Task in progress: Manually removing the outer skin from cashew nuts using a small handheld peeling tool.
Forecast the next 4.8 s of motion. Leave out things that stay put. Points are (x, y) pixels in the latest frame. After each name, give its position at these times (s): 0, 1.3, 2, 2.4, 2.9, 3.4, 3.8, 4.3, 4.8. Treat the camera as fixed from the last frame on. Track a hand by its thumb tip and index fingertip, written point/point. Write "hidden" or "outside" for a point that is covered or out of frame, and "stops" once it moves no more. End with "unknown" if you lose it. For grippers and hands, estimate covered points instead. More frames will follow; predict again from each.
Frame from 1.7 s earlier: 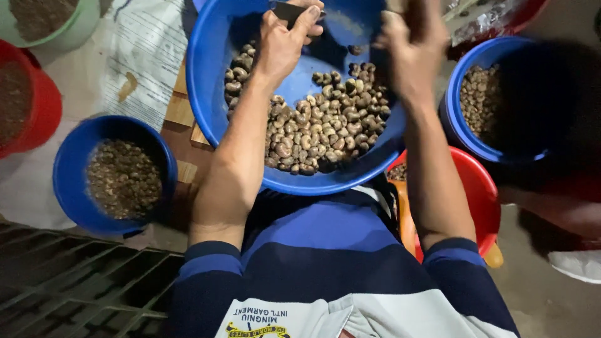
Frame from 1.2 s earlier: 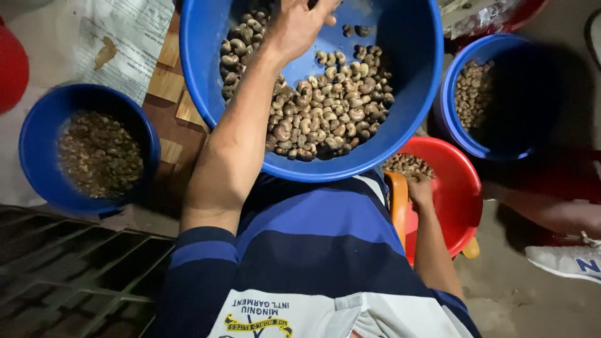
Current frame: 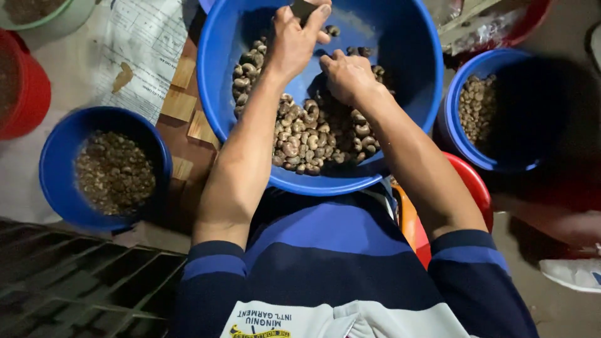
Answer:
small flat metal peeling knife: (302, 8) (305, 12) (302, 11) (304, 7) (317, 22) (295, 0) (286, 7) (309, 14) (300, 13)
left hand: (326, 11)/(330, 4) (333, 12)/(339, 6) (335, 9)/(339, 3) (336, 8)/(340, 1) (328, 34)/(324, 44) (325, 4)/outside (315, 7)/(319, 1) (339, 19)/(342, 16) (331, 15)/(338, 12)
right hand: (330, 73)/(331, 69) (342, 24)/(340, 11) (346, 25)/(342, 17) (394, 3)/(389, 2) (423, 175)/(424, 172) (437, 53)/(453, 33) (333, 71)/(339, 66) (349, 30)/(341, 23) (342, 24)/(336, 9)

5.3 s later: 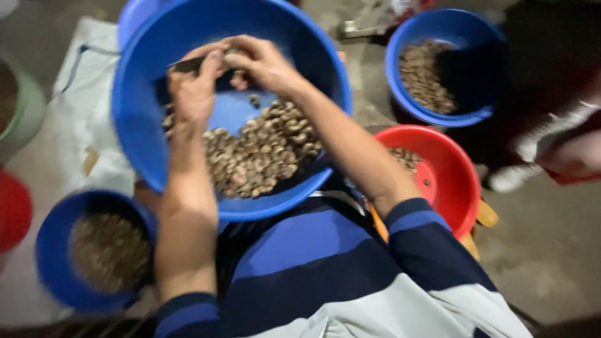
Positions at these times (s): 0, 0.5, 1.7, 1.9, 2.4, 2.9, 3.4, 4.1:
small flat metal peeling knife: (189, 65) (186, 66) hidden hidden hidden (214, 65) (192, 68) (185, 70)
left hand: (217, 56)/(220, 47) (214, 56)/(215, 46) (211, 58)/(211, 49) (214, 61)/(220, 55) (222, 54)/(202, 43) (235, 62)/(238, 55) (214, 55)/(220, 47) (213, 58)/(217, 48)
right hand: (230, 60)/(221, 49) (231, 58)/(224, 53) (374, 57)/(381, 43) (381, 135)/(382, 131) (379, 76)/(385, 61) (285, 92)/(285, 90) (231, 48)/(221, 50) (235, 62)/(228, 52)

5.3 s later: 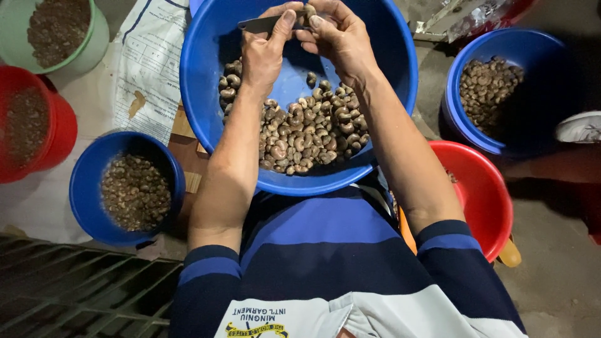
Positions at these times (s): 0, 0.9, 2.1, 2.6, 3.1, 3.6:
small flat metal peeling knife: (259, 24) (258, 26) (270, 33) (266, 29) (280, 35) hidden
brown cashew nut: (307, 14) (304, 18) (308, 34) hidden hidden hidden
left hand: (292, 16)/(299, 7) (288, 21)/(294, 13) (300, 31)/(305, 25) (290, 27)/(293, 19) (298, 35)/(299, 23) unknown
right hand: (314, 22)/(311, 7) (311, 26)/(308, 10) (309, 39)/(305, 20) (397, 34)/(416, 11) (411, 183)/(421, 183) (343, 100)/(337, 97)

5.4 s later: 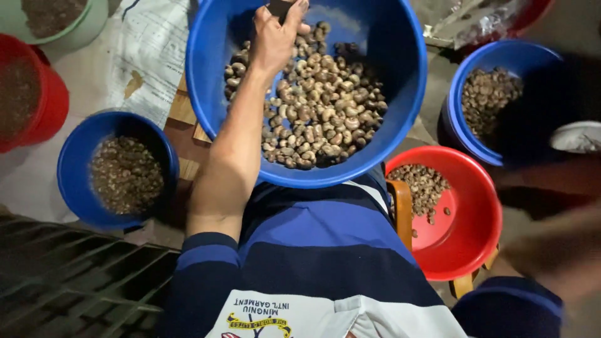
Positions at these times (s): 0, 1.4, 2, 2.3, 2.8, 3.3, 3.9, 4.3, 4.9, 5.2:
left hand: (302, 6)/(306, 2) (306, 0)/outside (310, 2)/outside (317, 11)/(325, 3) (318, 13)/(321, 2) (300, 3)/outside (300, 1)/outside (301, 11)/(302, 1) (311, 9)/outside (313, 12)/(317, 1)

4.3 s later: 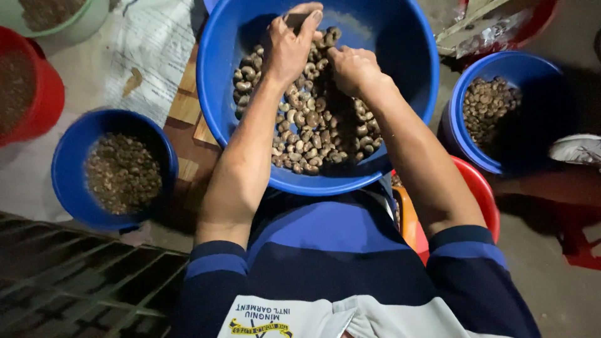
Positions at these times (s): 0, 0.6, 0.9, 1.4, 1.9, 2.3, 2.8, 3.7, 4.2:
left hand: (320, 16)/(321, 6) (332, 14)/(336, 3) (333, 17)/(338, 7) (334, 22)/(339, 13) (331, 23)/(335, 14) (331, 20)/(335, 13) (334, 19)/(338, 8) (323, 7)/(330, 3) (320, 11)/outside
right hand: (342, 65)/(342, 62) (346, 17)/(342, 3) (337, 27)/(338, 3) (336, 33)/(334, 6) (337, 35)/(336, 9) (335, 33)/(337, 15) (340, 27)/(333, 13) (445, 50)/(471, 19) (424, 186)/(433, 181)

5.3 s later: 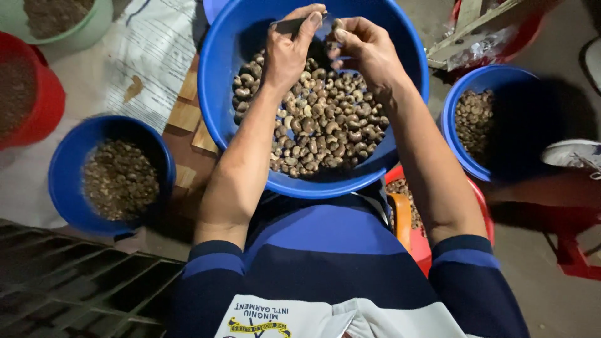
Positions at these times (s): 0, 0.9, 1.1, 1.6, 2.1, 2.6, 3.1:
left hand: (320, 19)/(324, 10) (324, 27)/(331, 20) (327, 30)/(332, 23) (322, 28)/(328, 21) (326, 30)/(333, 25) (326, 28)/(331, 18) (325, 30)/(331, 24)
right hand: (339, 33)/(335, 30) (332, 36)/(328, 15) (333, 36)/(329, 14) (333, 37)/(330, 15) (335, 36)/(330, 16) (341, 29)/(332, 16) (331, 42)/(340, 20)

